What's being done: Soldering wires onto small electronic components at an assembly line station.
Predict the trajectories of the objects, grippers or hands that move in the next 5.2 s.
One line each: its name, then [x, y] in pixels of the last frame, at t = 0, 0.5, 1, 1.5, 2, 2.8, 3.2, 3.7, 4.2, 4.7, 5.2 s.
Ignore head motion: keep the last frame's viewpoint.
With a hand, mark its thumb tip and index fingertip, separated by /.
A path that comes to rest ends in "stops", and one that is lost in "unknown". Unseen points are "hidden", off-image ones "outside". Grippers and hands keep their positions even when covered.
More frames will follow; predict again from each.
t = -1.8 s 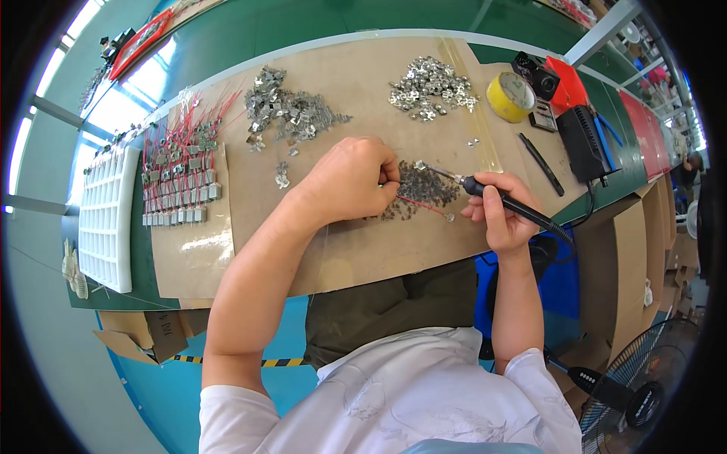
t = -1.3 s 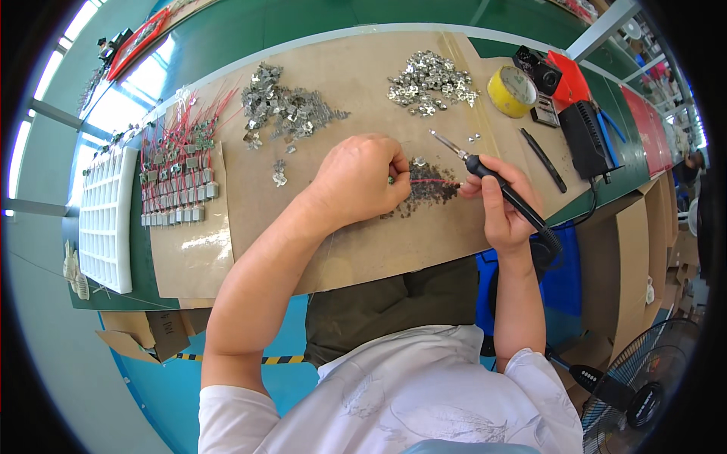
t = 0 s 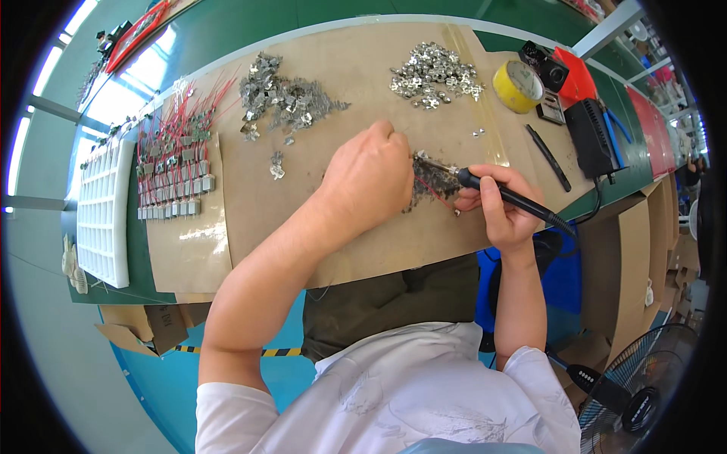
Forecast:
black soldering iron: [488, 186] [487, 185] [485, 187] [491, 188] [521, 163] [484, 151] [481, 155] [480, 154] [472, 153] [472, 154] [511, 171]
small motor with red wires and circuit board: [420, 178] [422, 178] [424, 179] [422, 179] [423, 180] [422, 177] [423, 176] [423, 175] [403, 168] [325, 210] [325, 210]
thin solder wire: [323, 292] [327, 291] [332, 289] [331, 290] [330, 290] [330, 290] [332, 290] [330, 290] [326, 289] [339, 268] [354, 242]
small metal contact plate: [458, 211] [458, 211] [458, 211] [458, 211] [497, 166] [458, 154] [458, 159] stops
left hand: [404, 163]/[396, 160] [404, 162]/[396, 159] [402, 161]/[395, 160] [402, 160]/[395, 159] [401, 163]/[396, 161] [401, 160]/[394, 158] [404, 161]/[397, 159] [403, 160]/[398, 158] [381, 153]/[377, 152] [389, 116]/[375, 95] [414, 122]/[409, 122]
right hand: [482, 179]/[473, 169] [486, 176]/[473, 166] [484, 180]/[471, 169] [495, 180]/[483, 167] [503, 153]/[503, 134] [468, 156]/[468, 138] [466, 161]/[465, 143] [462, 159]/[461, 143] [457, 160]/[456, 144] [460, 160]/[460, 144] [505, 179]/[510, 152]

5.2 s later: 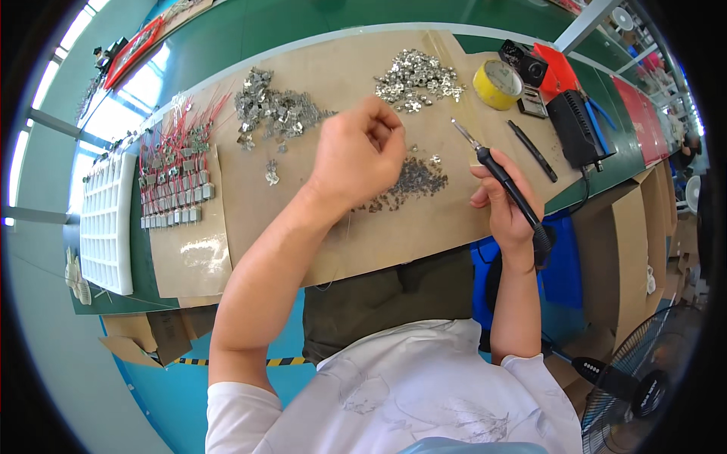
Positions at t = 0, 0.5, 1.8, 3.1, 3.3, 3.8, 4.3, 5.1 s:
black soldering iron: [493, 168] [477, 147] [438, 148] [451, 148] [451, 146] [434, 140] [454, 144] [466, 141]
small motor with red wires and circuit board: [318, 215] [318, 215] hidden [402, 157] [385, 154] [337, 167] [315, 159] outside
thin solder wire: [346, 244] [327, 226] [404, 135] [335, 237] hidden hidden hidden hidden
small metal contact plate: [435, 160] [435, 160] hidden [435, 157] [425, 152] [410, 145] hidden hidden
left hand: [396, 129]/[392, 129] [338, 78]/[331, 78] [397, 163]/[393, 156] [401, 161]/[405, 152] [390, 140]/[382, 135] [329, 221]/[311, 210] [297, 199]/[283, 192] [282, 102]/[252, 88]
right hand: [487, 177]/[492, 151] [467, 154]/[471, 130] [429, 156]/[420, 140] [432, 161]/[432, 135] [432, 160]/[433, 135] [417, 151]/[416, 129] [431, 153]/[439, 132] [453, 148]/[452, 129]

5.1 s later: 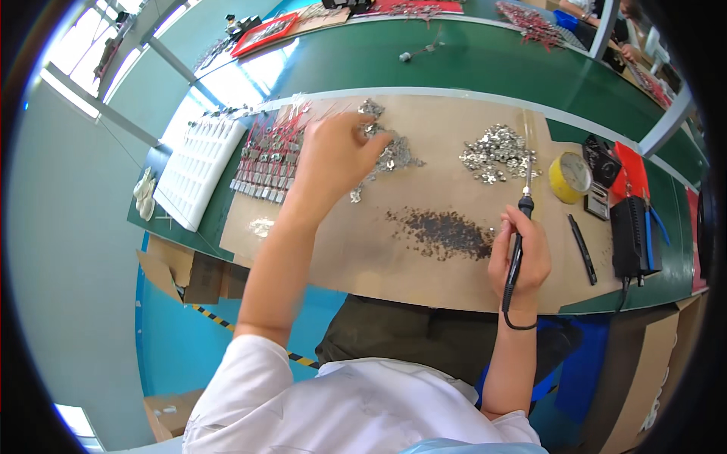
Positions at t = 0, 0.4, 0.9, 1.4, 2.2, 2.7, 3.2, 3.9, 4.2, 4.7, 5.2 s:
black soldering iron: [523, 221] [521, 224] [537, 222] [517, 218] [511, 219] [518, 218] stops
left hand: [385, 137]/[364, 116] [379, 189]/[356, 165] [397, 155]/[367, 141] [372, 171]/[363, 156] [379, 172]/[378, 158] [373, 181]/[365, 165] [367, 173]/[364, 166] [379, 200]/[383, 190] [379, 200]/[382, 188] [381, 215]/[386, 202] [388, 205]/[391, 193]
right hand: [511, 224]/[513, 207] [510, 226]/[512, 209] [523, 221]/[529, 205] [504, 228]/[507, 208] stops

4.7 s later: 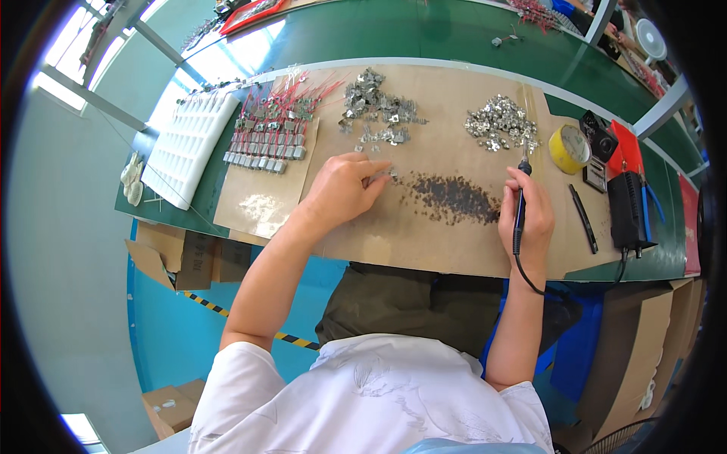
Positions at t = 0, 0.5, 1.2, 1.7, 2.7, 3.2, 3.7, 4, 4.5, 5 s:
black soldering iron: [523, 186] [522, 187] [512, 185] [511, 188] [640, 185] [574, 195] [524, 202] [523, 197] [510, 197] [506, 199]
thin solder wire: hidden hidden [379, 172] [393, 176] [435, 224] [375, 223] [403, 182] hidden hidden hidden
left hand: [385, 181]/[389, 168] [391, 171]/[393, 159] [382, 178]/[384, 170] [391, 183]/[385, 178] [456, 231]/[459, 220] [387, 212]/[387, 204] [386, 200]/[387, 188] [385, 203]/[393, 187] [386, 202]/[398, 180] [389, 202]/[397, 190]
right hand: [513, 189]/[512, 170] [513, 190]/[513, 171] [506, 190]/[506, 171] [503, 192]/[506, 174] [627, 162]/[635, 149] [563, 186]/[566, 174] [516, 198]/[514, 187] [514, 194]/[514, 181] [504, 200]/[505, 184] [500, 202]/[501, 186]

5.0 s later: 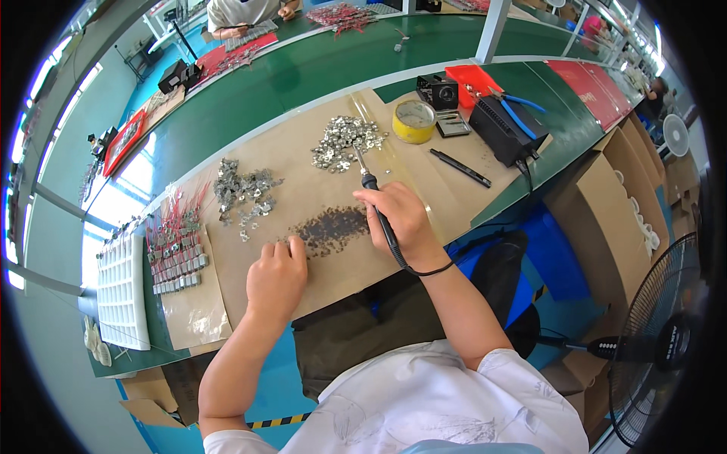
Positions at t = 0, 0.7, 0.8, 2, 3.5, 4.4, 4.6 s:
black soldering iron: [375, 199] [385, 191] [385, 191] [375, 203] [378, 193] [402, 189] [406, 171]
thin solder wire: hidden hidden hidden [311, 235] [351, 197] [343, 275] [345, 269]
left hand: [291, 258]/[290, 245] [284, 249]/[281, 232] [285, 250]/[282, 232] [330, 237]/[318, 220] [341, 179]/[341, 226] [181, 353]/[180, 345] [95, 341]/[90, 334]
right hand: [374, 204]/[362, 192] [379, 194]/[366, 187] [380, 194]/[367, 187] [370, 205]/[361, 197] [369, 200]/[367, 190] [389, 209]/[390, 193] [395, 197]/[394, 176]

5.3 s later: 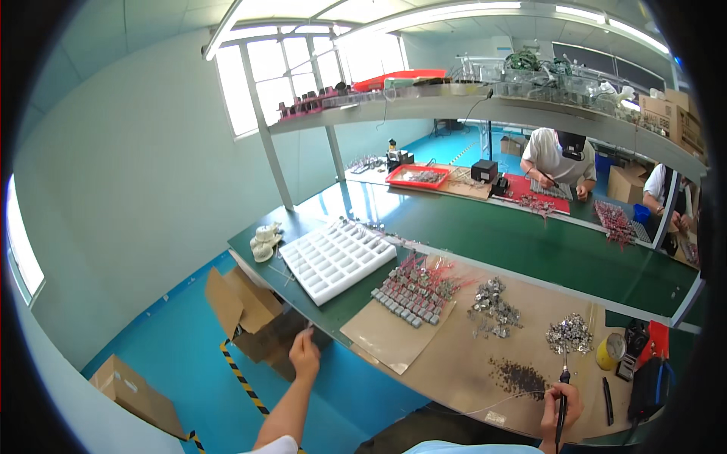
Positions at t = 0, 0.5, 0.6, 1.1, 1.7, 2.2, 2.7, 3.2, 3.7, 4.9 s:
black soldering iron: [563, 392] [565, 387] [559, 382] [525, 401] [526, 332] [489, 327] [486, 327] [524, 350] [546, 371] [559, 371]
small motor with red wires and circuit board: [416, 320] [416, 320] [416, 320] [416, 320] [416, 320] [416, 320] [416, 318] [416, 316] [416, 314] [463, 366]
left hand: [305, 336]/[312, 334] [324, 435]/[317, 438] [347, 426]/[337, 435] [499, 418]/[495, 412] [409, 373]/[421, 358] [419, 324]/[417, 318] [428, 321]/[417, 317] [420, 324]/[417, 317] [422, 314]/[412, 312] [456, 372]/[469, 365]
right hand: [551, 395]/[558, 388] [547, 386]/[553, 381] [544, 384]/[549, 378] [510, 406]/[512, 400] [515, 335]/[511, 326] [480, 336]/[476, 325] [479, 335]/[473, 323] [509, 357]/[508, 342] [533, 376]/[536, 361] [542, 374]/[550, 360]

